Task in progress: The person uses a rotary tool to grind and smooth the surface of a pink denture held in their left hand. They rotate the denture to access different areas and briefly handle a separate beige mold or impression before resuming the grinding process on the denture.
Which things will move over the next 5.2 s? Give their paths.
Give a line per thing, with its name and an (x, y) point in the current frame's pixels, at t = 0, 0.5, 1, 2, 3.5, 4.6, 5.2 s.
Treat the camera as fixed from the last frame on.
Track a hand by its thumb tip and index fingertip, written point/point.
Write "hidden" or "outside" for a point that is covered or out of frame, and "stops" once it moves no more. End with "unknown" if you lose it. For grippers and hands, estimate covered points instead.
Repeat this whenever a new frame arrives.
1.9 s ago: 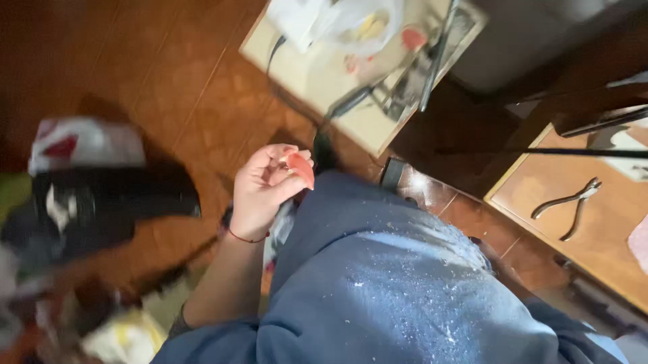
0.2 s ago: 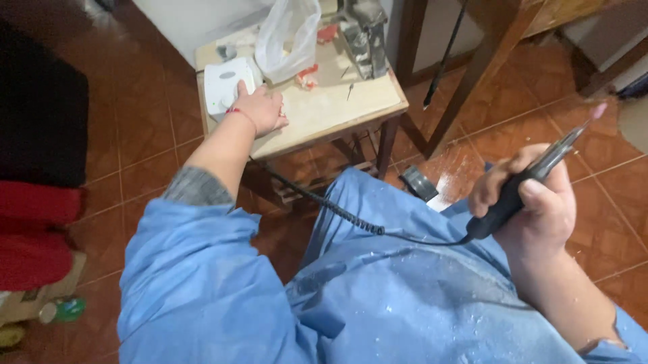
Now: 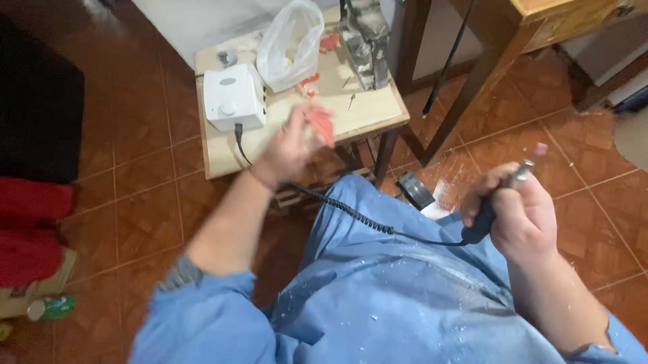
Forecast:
pink denture: (318, 123) (355, 176) (353, 175) (356, 173) stops
corded rotary tool handpiece: (496, 199) (402, 154) (367, 146) (368, 148) (367, 146) (361, 140) (359, 139)
left hand: (323, 138)/(319, 108) (333, 177)/(363, 157) (353, 180)/(357, 152) (368, 185)/(355, 153) (368, 183)/(354, 146) (369, 185)/(353, 152) (369, 183)/(356, 151)
right hand: (508, 186)/(492, 188) (407, 180)/(423, 165) (384, 181)/(420, 164) (385, 178)/(415, 166) (381, 174)/(411, 166) (371, 160)/(408, 160) (366, 159)/(407, 159)

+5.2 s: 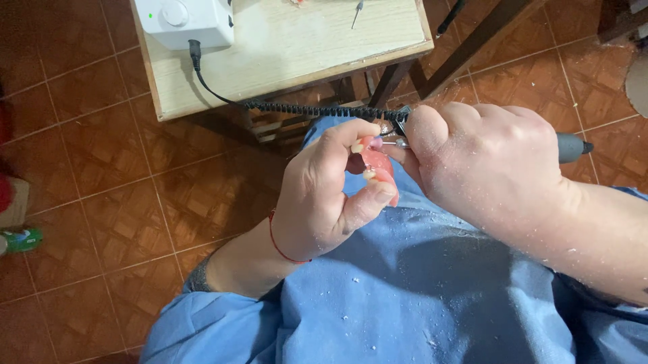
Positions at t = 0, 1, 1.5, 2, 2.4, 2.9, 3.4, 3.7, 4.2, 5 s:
pink denture: (378, 166) (378, 163) (376, 161) (376, 161) (370, 157) (364, 170) (364, 164) (359, 157) (362, 161) (367, 152)
left hand: (394, 186)/(374, 133) (391, 188)/(371, 135) (391, 177)/(374, 131) (389, 177)/(372, 130) (372, 165)/(369, 125) (345, 150)/(376, 138) (354, 150)/(367, 140) (346, 149)/(361, 130) (349, 164)/(359, 124) (364, 156)/(362, 120)
right hand: (385, 142)/(445, 148) (387, 141)/(445, 146) (389, 142)/(440, 143) (390, 136)/(440, 145) (391, 142)/(442, 142) (391, 161)/(449, 153) (383, 152)/(440, 147) (386, 156)/(442, 152) (386, 152)/(441, 147) (388, 142)/(438, 139)

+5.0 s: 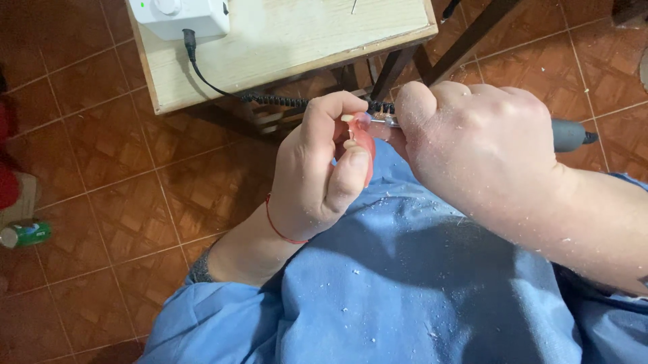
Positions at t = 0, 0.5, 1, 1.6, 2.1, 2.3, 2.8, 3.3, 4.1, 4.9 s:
pink denture: (360, 140) (360, 140) (345, 148) (342, 154) (372, 141) (375, 142) (362, 143) (354, 152) stops
corded rotary tool handpiece: (392, 121) (392, 120) (435, 115) (429, 148) (437, 134) (440, 138) (426, 162) (408, 149) (408, 155) (407, 159)
left hand: (357, 144)/(355, 107) (355, 139)/(356, 107) (315, 122)/(357, 106) (311, 114)/(366, 126) (340, 135)/(374, 111) (348, 133)/(381, 100) (371, 153)/(364, 104) (360, 156)/(370, 132) (369, 154)/(372, 131) (358, 152)/(374, 132)
right hand: (383, 129)/(433, 125) (375, 127)/(432, 125) (395, 136)/(420, 116) (389, 170)/(411, 148) (398, 156)/(405, 145) (403, 146)/(406, 157) (393, 163)/(406, 162) (377, 174)/(396, 152) (380, 166)/(411, 151) (377, 168)/(414, 150)

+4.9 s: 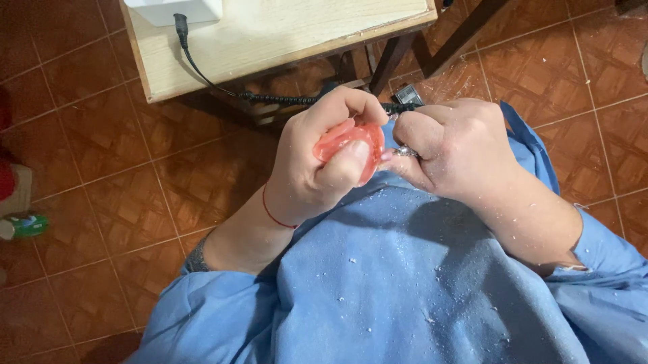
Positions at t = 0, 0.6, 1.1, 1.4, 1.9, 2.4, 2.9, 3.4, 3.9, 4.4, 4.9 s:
pink denture: (350, 143) (352, 154) (350, 160) (350, 155) (352, 149) (357, 142) (357, 137) (362, 141) (358, 138) (344, 136) (356, 168)
corded rotary tool handpiece: (406, 153) (400, 148) (400, 154) (400, 152) (402, 148) (404, 141) (398, 144) (405, 135) (402, 140) stops
left hand: (355, 145)/(372, 124) (356, 157)/(388, 141) (357, 160)/(391, 137) (357, 157)/(394, 132) (340, 131)/(373, 128) (346, 119)/(368, 109) (346, 115)/(366, 104) (351, 125)/(369, 118) (351, 122)/(367, 113) (362, 134)/(363, 112) (415, 206)/(366, 124)
right hand: (375, 162)/(413, 144) (372, 178)/(372, 137) (371, 182)/(373, 133) (369, 178)/(379, 129) (368, 169)/(400, 142) (373, 160)/(407, 145) (371, 153)/(410, 147) (375, 159)/(406, 139) (372, 154)/(412, 141) (369, 154)/(409, 144) (375, 155)/(418, 145)

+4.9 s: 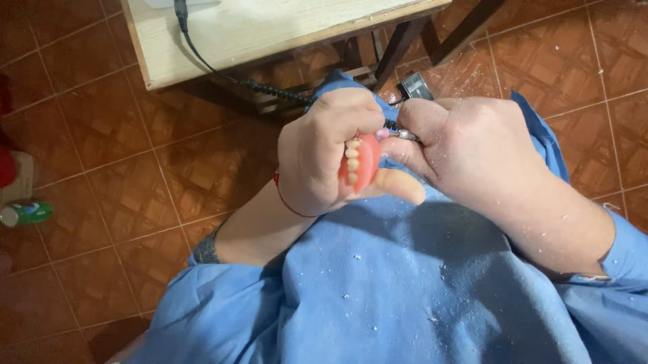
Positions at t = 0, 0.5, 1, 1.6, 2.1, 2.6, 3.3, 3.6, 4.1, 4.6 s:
pink denture: (361, 162) (360, 161) (358, 162) (349, 152) (354, 148) stops
corded rotary tool handpiece: (405, 133) (401, 130) (401, 128) (406, 136) (417, 131) (415, 135) (412, 145) (409, 146) (409, 148) (411, 142)
left hand: (421, 202)/(373, 116) (420, 199)/(373, 115) (419, 193)/(373, 119) (406, 195)/(357, 112) (397, 208)/(375, 110) (378, 214)/(375, 119) (362, 217)/(380, 123) (356, 215)/(380, 122) (363, 215)/(372, 109) (371, 209)/(380, 116)
right hand: (380, 149)/(425, 139) (375, 149)/(414, 133) (373, 145)/(418, 131) (378, 148)/(428, 133) (388, 159)/(428, 124) (392, 169)/(423, 131) (385, 179)/(413, 141) (381, 183)/(392, 142) (382, 182)/(384, 145) (382, 173)/(387, 141)

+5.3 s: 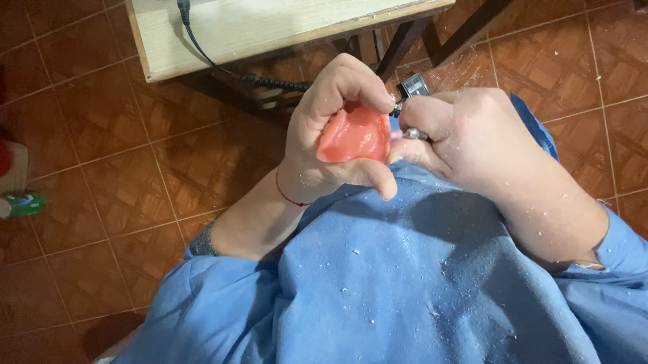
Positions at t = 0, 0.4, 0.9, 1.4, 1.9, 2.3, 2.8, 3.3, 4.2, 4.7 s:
pink denture: (355, 134) (351, 133) (358, 118) (350, 118) (372, 114) (376, 127) (363, 120) (371, 127) (377, 120) (369, 125)
corded rotary tool handpiece: (414, 133) (411, 143) (412, 140) (438, 172) (445, 132) (426, 139) (438, 131) (427, 137) (422, 129) (434, 124)
left hand: (385, 204)/(379, 115) (388, 197)/(370, 109) (360, 150)/(375, 91) (373, 126)/(368, 122) (372, 100)/(373, 80) (372, 113)/(384, 77) (377, 126)/(365, 104) (380, 129)/(364, 118) (385, 115)/(379, 106) (378, 121)/(366, 114)
right hand: (384, 158)/(415, 133) (388, 157)/(432, 136) (378, 157)/(416, 129) (376, 167)/(383, 155) (409, 136)/(428, 132) (385, 159)/(423, 134) (395, 152)/(432, 129) (389, 155)/(422, 139) (387, 142)/(447, 130) (391, 141)/(442, 125)

